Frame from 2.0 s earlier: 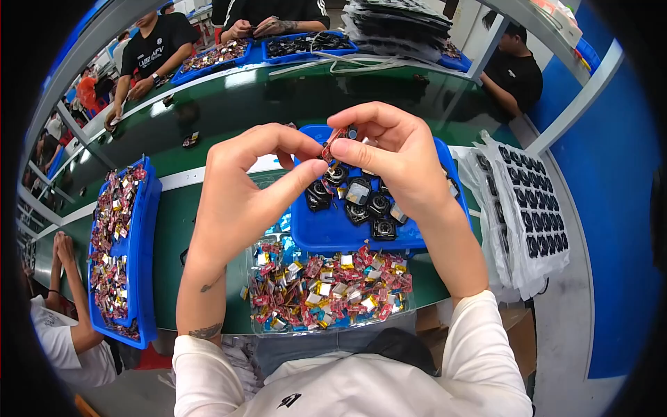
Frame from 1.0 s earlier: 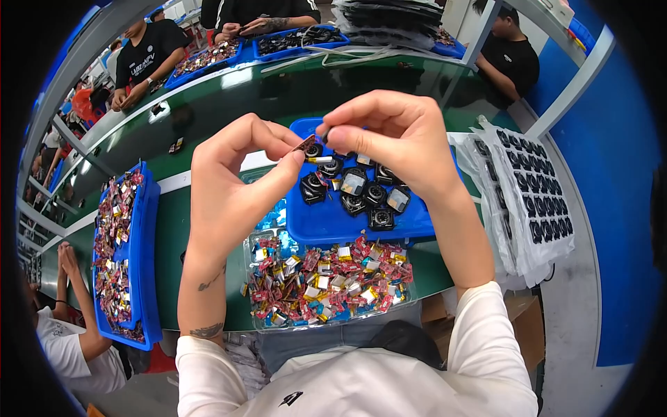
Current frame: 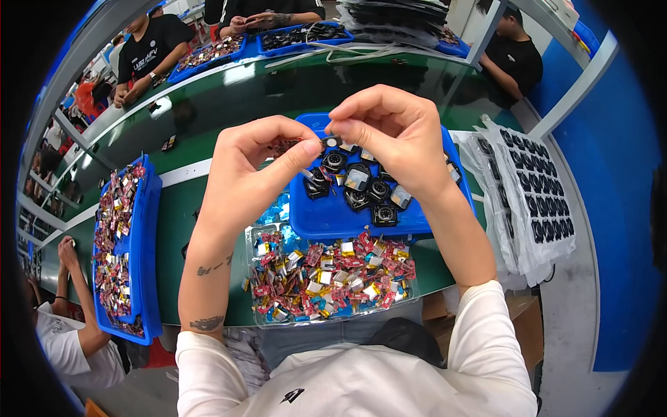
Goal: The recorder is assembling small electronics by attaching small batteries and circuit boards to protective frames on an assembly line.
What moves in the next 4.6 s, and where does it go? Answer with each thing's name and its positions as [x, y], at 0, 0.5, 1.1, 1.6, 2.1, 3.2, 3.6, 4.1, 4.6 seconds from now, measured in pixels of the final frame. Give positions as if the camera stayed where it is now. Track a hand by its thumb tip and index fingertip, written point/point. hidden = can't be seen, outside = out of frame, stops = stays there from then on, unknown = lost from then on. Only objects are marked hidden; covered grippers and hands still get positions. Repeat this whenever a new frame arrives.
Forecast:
red circuit board with battery: [283, 146] [269, 146] [272, 156] [274, 155] [276, 153] [321, 128] [366, 90] [421, 112] [365, 132]
black square casing: [357, 177] [357, 178] [330, 135] [319, 139] [317, 141] [326, 128] [371, 90] [423, 111] [365, 132]
right hand: [337, 126]/[336, 118] [368, 163]/[355, 153] [337, 131]/[331, 104] [325, 140]/[326, 117] [323, 138]/[322, 122] [338, 128]/[340, 117] [380, 80]/[376, 77] [427, 108]/[433, 109] [284, 231]/[280, 227]

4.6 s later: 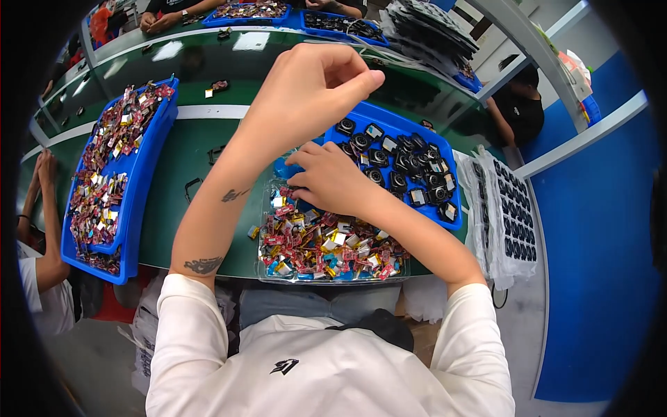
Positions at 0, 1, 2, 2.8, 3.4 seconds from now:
red circuit board with battery: hidden [359, 116] [378, 113] [365, 119] [372, 118]
left hand: [373, 77]/[356, 86] [357, 110]/[355, 95] [361, 115]/[385, 106] [370, 115]/[373, 106] [386, 122]/[380, 124]
right hand: [299, 192]/[296, 187] [368, 116]/[364, 102] [396, 110]/[399, 93] [400, 104]/[396, 101] [406, 125]/[412, 114]

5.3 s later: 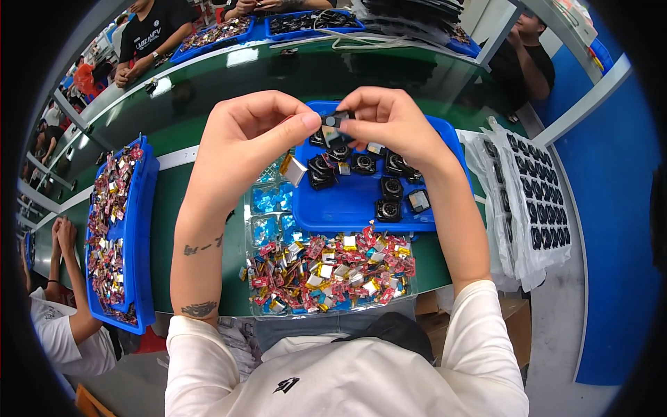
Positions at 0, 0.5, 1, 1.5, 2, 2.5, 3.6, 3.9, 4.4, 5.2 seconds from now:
red circuit board with battery: [292, 149] [301, 129] [297, 128] [293, 128] [310, 115] [316, 114] [336, 116] [340, 109] [332, 105] [393, 99]
black square casing: [338, 128] [332, 119] [326, 120] [326, 125] [338, 113] [339, 119] [353, 110] [356, 108] [339, 103] [396, 97]
left hand: [314, 118]/[312, 124] [316, 107]/[310, 109] [312, 108]/[308, 110] [316, 114]/[310, 116] [325, 138]/[326, 124] [307, 118]/[306, 108] [317, 130]/[317, 115] [323, 119]/[323, 112] [319, 115]/[309, 115] [240, 91]/[259, 97]
right hand: [342, 125]/[338, 119] [342, 112]/[339, 89] [326, 127]/[325, 97] [331, 116]/[330, 103] [347, 101]/[349, 92] [347, 101]/[340, 88] [349, 107]/[342, 85] [348, 110]/[343, 88] [341, 113]/[338, 93] [393, 91]/[400, 85]

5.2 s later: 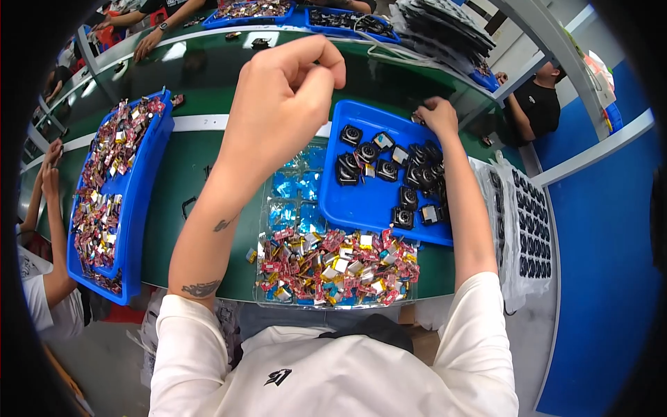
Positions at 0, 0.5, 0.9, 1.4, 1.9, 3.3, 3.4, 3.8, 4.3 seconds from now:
red circuit board with battery: [360, 164] [367, 147] [383, 131] [380, 127] [365, 131] [340, 121] [342, 121] [344, 122] [361, 120]
black square casing: [349, 165] [349, 165] [349, 165] [349, 165] [349, 165] [370, 125] [369, 125] [370, 127] [384, 119]
left hand: [320, 72]/[336, 84] [363, 107]/[358, 106] [362, 120]/[368, 114] [370, 136]/[365, 122] [378, 148]/[376, 135] [360, 120]/[356, 120] [361, 119]/[356, 117] [363, 120]/[359, 117] [377, 120]/[373, 110]
right hand: [418, 109]/[424, 105] [372, 158]/[374, 150] [394, 138]/[389, 130] [397, 141]/[395, 128] [412, 141]/[412, 142] [384, 127]/[375, 105] [383, 127]/[377, 105] [383, 127]/[377, 110] [402, 112]/[396, 101]

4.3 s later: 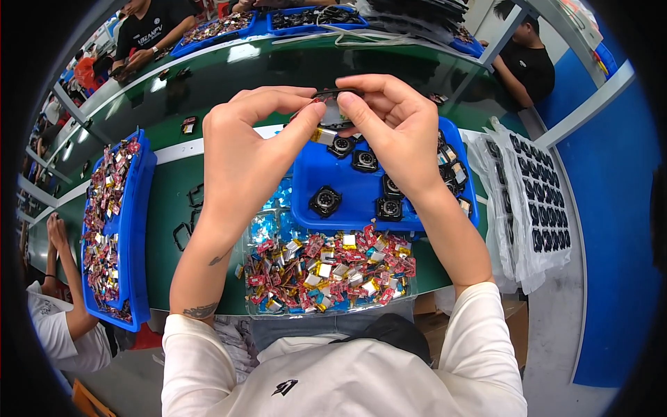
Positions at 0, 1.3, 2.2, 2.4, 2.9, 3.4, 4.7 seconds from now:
red circuit board with battery: [297, 117] [338, 108] [327, 102] [326, 104] [326, 192] [322, 191] [467, 108]
black square casing: [336, 107] [358, 104] [340, 103] [335, 106] [334, 194] [329, 194] [468, 107]
left hand: [316, 112]/[313, 102] [335, 122]/[330, 120] [328, 112]/[319, 111] [320, 113]/[313, 112] [324, 178]/[319, 172] [320, 178]/[317, 172] [308, 103]/[309, 88]
right hand: [344, 96]/[338, 85] [352, 103]/[350, 91] [341, 102]/[339, 91] [346, 102]/[344, 90] [353, 185]/[346, 180] [349, 186]/[343, 181] [464, 111]/[468, 106]

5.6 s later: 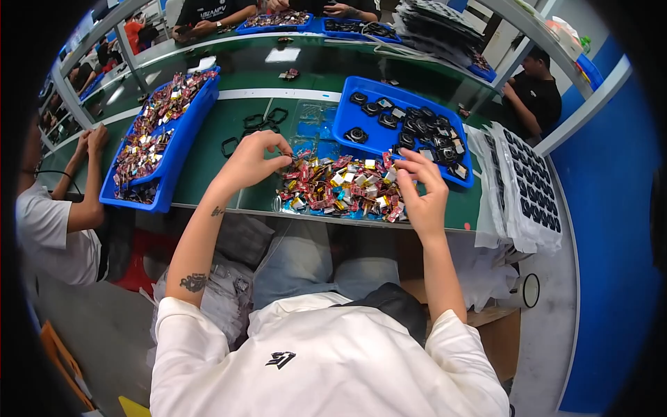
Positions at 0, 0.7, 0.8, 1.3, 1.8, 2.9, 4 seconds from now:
red circuit board with battery: hidden [332, 168] [337, 166] [315, 160] [299, 166] [313, 154] [329, 134]
left hand: [287, 159]/[288, 152] [326, 164]/[319, 162] [323, 161]/[319, 160] [305, 155]/[302, 156] [309, 171]/[310, 169] [324, 151]/[325, 153] [348, 127]/[348, 128]
right hand: [402, 172]/[399, 164] [342, 167]/[338, 166] [348, 164]/[344, 164] [332, 165]/[326, 157] [324, 168]/[320, 159] [345, 165]/[349, 136] [357, 133]/[354, 120]

